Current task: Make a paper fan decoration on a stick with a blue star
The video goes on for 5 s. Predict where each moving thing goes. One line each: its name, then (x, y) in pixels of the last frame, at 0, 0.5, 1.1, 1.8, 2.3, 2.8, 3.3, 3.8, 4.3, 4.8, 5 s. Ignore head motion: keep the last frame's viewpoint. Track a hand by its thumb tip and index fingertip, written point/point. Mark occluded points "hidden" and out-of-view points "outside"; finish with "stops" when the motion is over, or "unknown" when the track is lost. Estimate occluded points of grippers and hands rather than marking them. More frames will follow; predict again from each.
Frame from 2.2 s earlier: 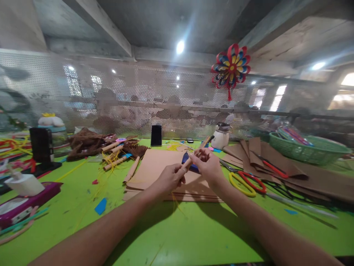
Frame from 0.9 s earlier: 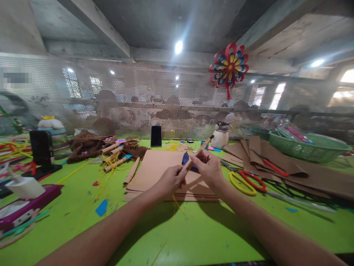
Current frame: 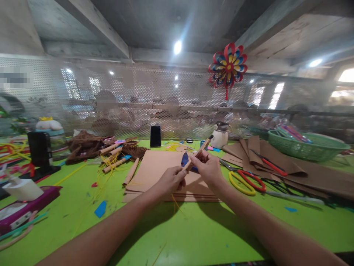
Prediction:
brown paper stick with pleated fans and yellow string: (189, 163) (187, 160) (190, 158) (183, 153) (181, 154) (185, 155) (177, 152) (176, 151) (180, 151) (184, 153) (185, 153)
small pleated brown paper piece: (203, 147) (208, 153) (203, 156) (199, 165) (198, 165) (194, 165) (191, 160) (194, 152) (195, 151) (197, 151) (198, 150)
left hand: (189, 172)/(186, 180) (181, 168)/(189, 172) (182, 177)/(190, 172) (187, 166)/(189, 169) (187, 178)/(188, 172) (190, 178)/(189, 177) (188, 167)/(189, 170) (187, 166)/(186, 169) (183, 172)/(185, 171) (184, 166)/(186, 171) (184, 167)/(187, 171)
right hand: (191, 157)/(192, 161) (200, 149)/(198, 158) (191, 157)/(189, 162) (193, 158)/(192, 154) (197, 153)/(191, 160) (198, 152)/(186, 159) (193, 164)/(188, 159) (193, 159)/(191, 157) (195, 157)/(192, 158) stops

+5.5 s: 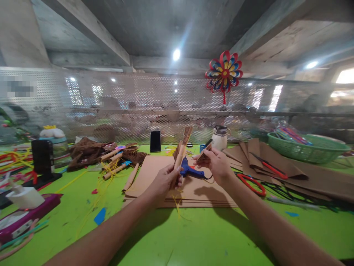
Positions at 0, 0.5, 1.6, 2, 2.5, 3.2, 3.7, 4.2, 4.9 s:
brown paper stick with pleated fans and yellow string: (180, 157) (168, 154) (166, 153) (170, 154) (167, 151) (163, 152) (159, 145) (172, 155) (170, 154)
small pleated brown paper piece: (204, 154) (197, 159) hidden hidden hidden hidden hidden hidden hidden
blue hot glue gun: (189, 169) (189, 169) (197, 165) (196, 159) (198, 159) (200, 155) (201, 154) (197, 159) (195, 159)
left hand: (183, 168)/(182, 172) (174, 164)/(171, 167) (171, 163)/(169, 167) (176, 166)/(174, 170) (174, 164)/(176, 164) (173, 165)/(170, 167) (165, 158)/(163, 159) (176, 168)/(176, 169) (175, 167)/(176, 168)
right hand: (203, 151)/(202, 153) (197, 164)/(194, 161) (199, 171)/(195, 164) (199, 166)/(196, 170) (198, 168)/(198, 170) (198, 161)/(197, 164) (200, 161)/(197, 163) (199, 166)/(195, 171) (198, 168)/(197, 175)

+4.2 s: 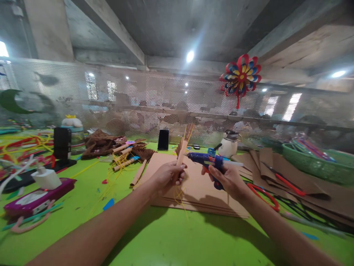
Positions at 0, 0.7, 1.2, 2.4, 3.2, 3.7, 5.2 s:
right hand: (210, 168)/(205, 173) (209, 170)/(207, 177) (209, 171)/(208, 177) stops

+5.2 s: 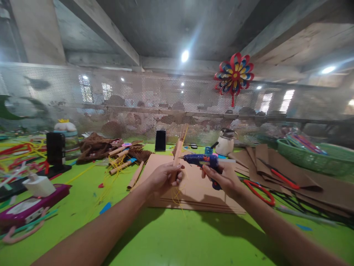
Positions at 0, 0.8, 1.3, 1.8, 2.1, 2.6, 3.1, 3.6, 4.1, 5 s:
brown paper stick with pleated fans and yellow string: (178, 153) (178, 153) (178, 153) (176, 152) (176, 153) (178, 152) (184, 152) (191, 156) (192, 156) (189, 154)
small pleated brown paper piece: hidden hidden hidden hidden hidden (207, 158) (204, 154) (202, 157) (202, 157) (200, 154)
blue hot glue gun: (204, 160) (203, 160) (202, 160) (205, 158) (204, 163) (192, 175) stops
left hand: (182, 167)/(184, 169) (182, 168)/(183, 169) (183, 167)/(184, 169) (180, 166)/(182, 167) (181, 167)/(182, 168) (177, 165)/(181, 165) (186, 167)/(187, 167) (192, 171)/(193, 174) (192, 172)/(190, 177) (189, 168)/(188, 174)
right hand: (205, 169)/(205, 178) (206, 168)/(209, 178) (206, 168)/(208, 178) (207, 167)/(206, 175) (203, 166)/(205, 164) (203, 166)/(202, 160) (202, 147)/(199, 154) (203, 151)/(201, 157) (202, 153)/(201, 159) (197, 158)/(197, 157)

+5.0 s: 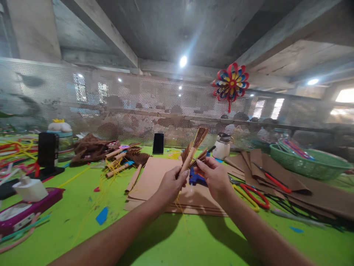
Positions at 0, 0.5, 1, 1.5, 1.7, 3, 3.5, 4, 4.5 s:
left hand: (190, 171)/(188, 178) (190, 172)/(187, 179) (190, 174)/(188, 180) (191, 174)/(188, 180) (190, 173)/(188, 180) (188, 172)/(186, 179) (186, 172)/(185, 179) (186, 171)/(184, 180) (182, 168)/(185, 181)

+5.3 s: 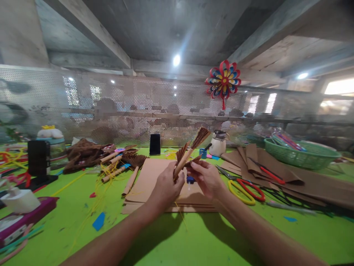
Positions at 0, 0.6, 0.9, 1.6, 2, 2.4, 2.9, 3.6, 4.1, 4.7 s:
brown paper stick with pleated fans and yellow string: (186, 157) (186, 157) (186, 157) (185, 155) (178, 151) (172, 149) (173, 150) (174, 154) stops
small pleated brown paper piece: (194, 160) (193, 161) (194, 161) (193, 160) (185, 156) stops
left hand: (183, 174)/(182, 167) (181, 172)/(180, 169) (181, 172)/(180, 170) (179, 170)/(178, 171) (174, 166)/(175, 169) (170, 164)/(172, 167) (171, 164)/(172, 170) (175, 167)/(175, 175) (175, 167)/(176, 172) (176, 169)/(174, 169)
right hand: (191, 164)/(191, 163) (190, 165)/(190, 166) (190, 165)/(190, 166) (189, 165)/(186, 168) (201, 159)/(191, 170) (180, 176)/(180, 186) (176, 182)/(176, 189) (176, 183)/(177, 192) (180, 178)/(181, 186) (180, 177)/(181, 184)

